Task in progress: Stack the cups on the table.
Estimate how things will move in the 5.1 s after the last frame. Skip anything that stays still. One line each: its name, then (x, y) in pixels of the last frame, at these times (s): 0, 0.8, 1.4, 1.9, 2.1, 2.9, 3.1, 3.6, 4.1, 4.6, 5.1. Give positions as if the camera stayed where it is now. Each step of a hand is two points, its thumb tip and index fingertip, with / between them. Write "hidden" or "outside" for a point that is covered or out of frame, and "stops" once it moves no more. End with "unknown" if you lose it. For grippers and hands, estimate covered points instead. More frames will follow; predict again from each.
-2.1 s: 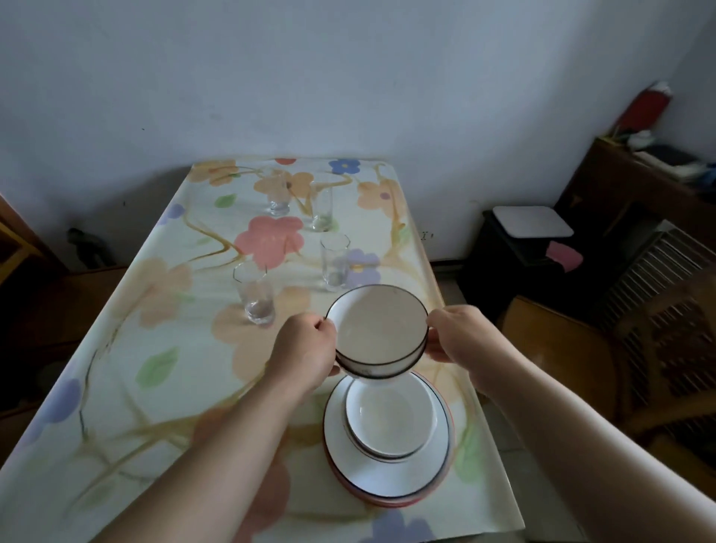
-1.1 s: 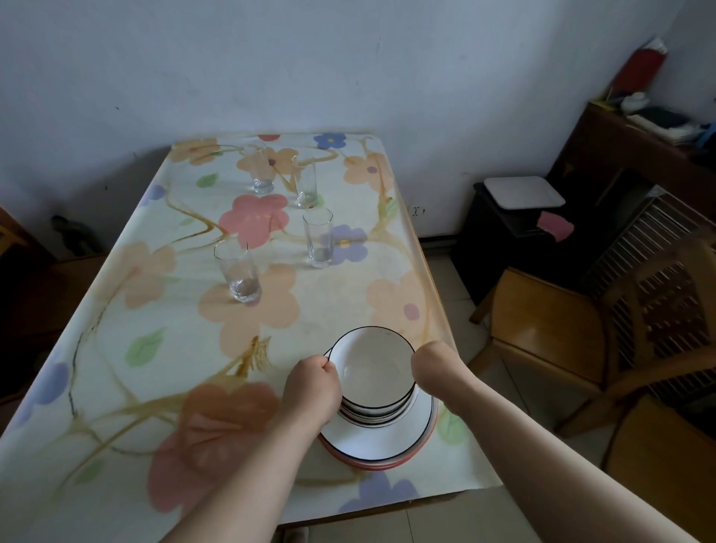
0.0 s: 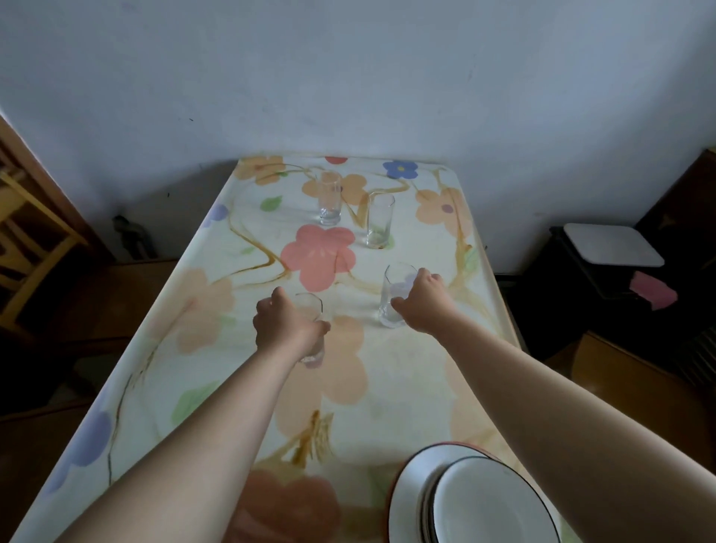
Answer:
clear faceted glass: (308, 330) (334, 332) (385, 398) (383, 403) (382, 403) (374, 403) stops
clear faceted glass: (397, 296) (394, 294) (412, 311) (429, 384) (423, 401) stops
clear faceted glass: (329, 198) (329, 198) (329, 198) (329, 198) (329, 198) (329, 198) (329, 198) (329, 198) (329, 198) (330, 201) (349, 194)
clear faceted glass: (379, 221) (379, 221) (379, 221) (379, 221) (379, 221) (379, 221) (379, 221) (379, 221) (376, 220) (375, 221) (402, 227)
left hand: (328, 321)/(285, 299) (345, 336)/(328, 301) (392, 411)/(381, 366) (391, 415)/(380, 364) (394, 416)/(380, 363) (375, 302)/(356, 284) (354, 248)/(343, 235) (335, 198)/(315, 181) (338, 190)/(317, 161) (338, 198)/(325, 176) (355, 192)/(338, 167)
right hand: (396, 297)/(418, 280) (393, 288)/(407, 274) (406, 308)/(423, 283) (425, 396)/(438, 351) (422, 410)/(432, 365) (424, 286)/(438, 267) (412, 249)/(425, 234) (375, 216)/(392, 198) (364, 211)/(387, 188) (368, 211)/(385, 195) (397, 216)/(421, 195)

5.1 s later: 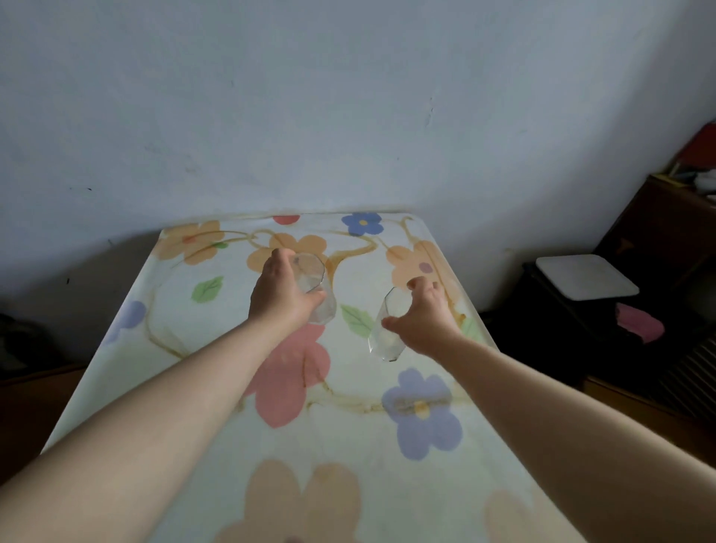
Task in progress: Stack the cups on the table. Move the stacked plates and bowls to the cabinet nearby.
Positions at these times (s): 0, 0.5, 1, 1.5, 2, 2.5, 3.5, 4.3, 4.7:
clear faceted glass: (312, 288) (433, 445) (478, 540) (473, 541) outside stops
clear faceted glass: (390, 325) (513, 461) outside outside outside stops
left hand: (322, 290)/(292, 256) (454, 462)/(416, 391) outside/(472, 488) outside/(472, 497) outside/(471, 447) outside/(435, 535) outside outside outside
right hand: (384, 317)/(410, 280) (513, 465)/(528, 401) outside/(549, 516) outside/(548, 533) outside/(552, 528) outside outside outside outside

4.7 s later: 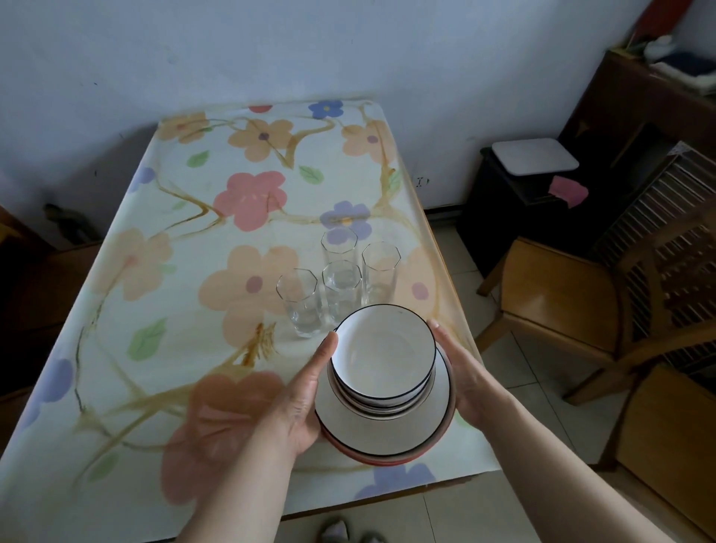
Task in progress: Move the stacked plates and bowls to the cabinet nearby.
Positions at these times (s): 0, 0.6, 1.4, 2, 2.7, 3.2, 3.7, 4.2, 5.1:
white black-rimmed bowls: (384, 354) (402, 282) (617, 208) (619, 164) (621, 84) (609, 77) (566, 84) (539, 120) (531, 140)
stack of plates with bowls: (384, 409) (397, 352) (553, 291) (570, 245) (584, 159) (586, 136) (552, 123) (529, 147) (524, 160)
left hand: (346, 332)/(367, 360) (345, 251)/(367, 297) (590, 185)/(602, 222) (606, 142)/(596, 165) (612, 59)/(605, 87) (600, 54)/(595, 78) (556, 64)/(556, 81) (530, 104)/(533, 116) (526, 123)/(525, 135)
right hand: (426, 321)/(410, 325) (475, 255)/(430, 280) (706, 167)/(640, 199) (693, 122)/(640, 153) (663, 59)/(653, 70) (651, 51)/(621, 75) (597, 67)/(575, 87) (561, 110)/(553, 123) (552, 132)/(540, 147)

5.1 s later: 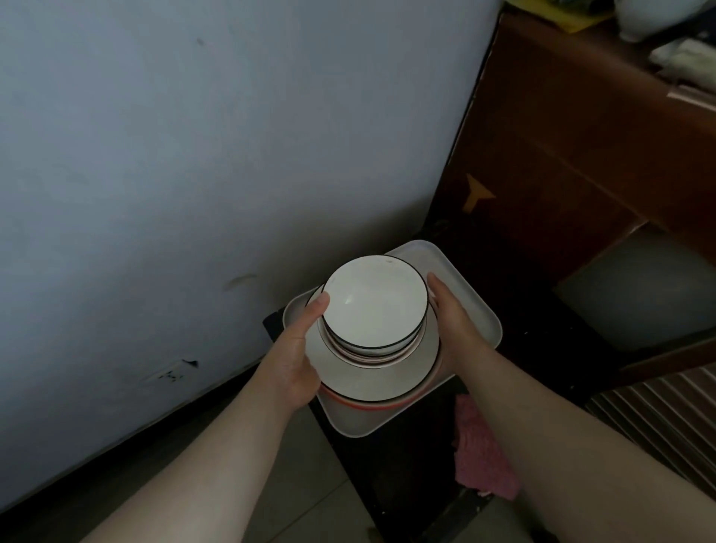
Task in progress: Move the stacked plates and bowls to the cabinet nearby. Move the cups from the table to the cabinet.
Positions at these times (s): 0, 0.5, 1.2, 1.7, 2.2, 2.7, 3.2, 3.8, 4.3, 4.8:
left hand: (336, 299)/(353, 300) (323, 284)/(343, 294) outside unknown
right hand: (421, 274)/(403, 291) (432, 273)/(419, 295) outside/(607, 387) unknown

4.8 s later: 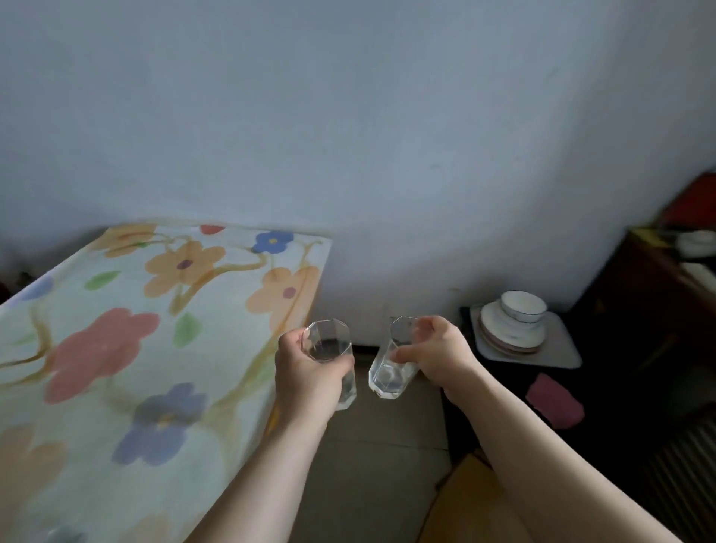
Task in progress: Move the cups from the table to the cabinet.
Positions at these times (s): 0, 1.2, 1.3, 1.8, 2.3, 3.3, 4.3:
clear faceted glass: (331, 360) (562, 268) (563, 271) (550, 300) (547, 310) stops
clear faceted glass: (395, 358) (607, 299) (599, 301) (569, 317) (559, 320) stops
left hand: (349, 353)/(312, 329) (578, 260)/(560, 243) (576, 264)/(561, 248) (557, 296)/(550, 281) (549, 307)/(549, 292) (559, 264)/(555, 260) (414, 278)/(421, 270)
right hand: (390, 359)/(411, 325) (607, 283)/(640, 284) (599, 285)/(630, 287) (568, 305)/(588, 308) (552, 307)/(571, 310) (580, 285)/(607, 287) (473, 265)/(492, 250)

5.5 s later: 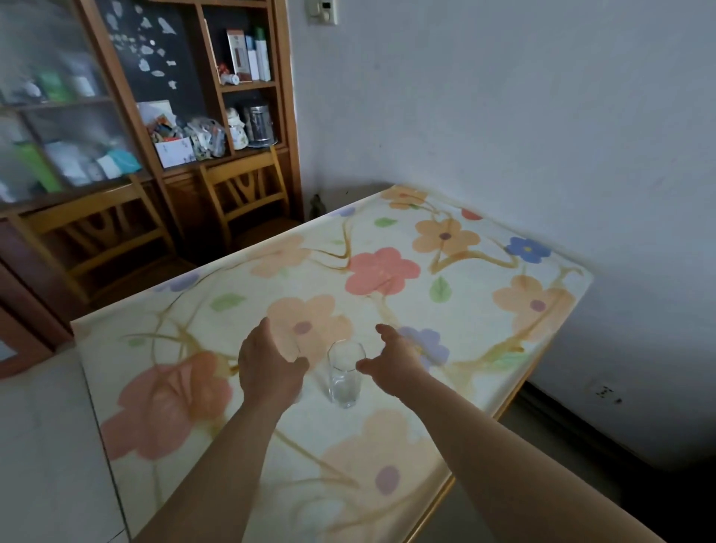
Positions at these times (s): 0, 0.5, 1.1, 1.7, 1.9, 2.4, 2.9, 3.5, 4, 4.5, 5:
clear faceted glass: (286, 378) (287, 369) (343, 350) (634, 362) outside outside outside outside outside outside outside
clear faceted glass: (346, 373) (343, 369) (410, 358) outside outside outside outside outside outside outside outside
left hand: (302, 357)/(263, 320) (304, 375)/(277, 342) (358, 348)/(327, 320) (654, 366)/(611, 324) outside outside outside outside outside outside outside
right hand: (363, 361)/(382, 322) (339, 377)/(355, 335) (406, 363)/(427, 330) (714, 404)/outside outside outside outside outside outside outside outside

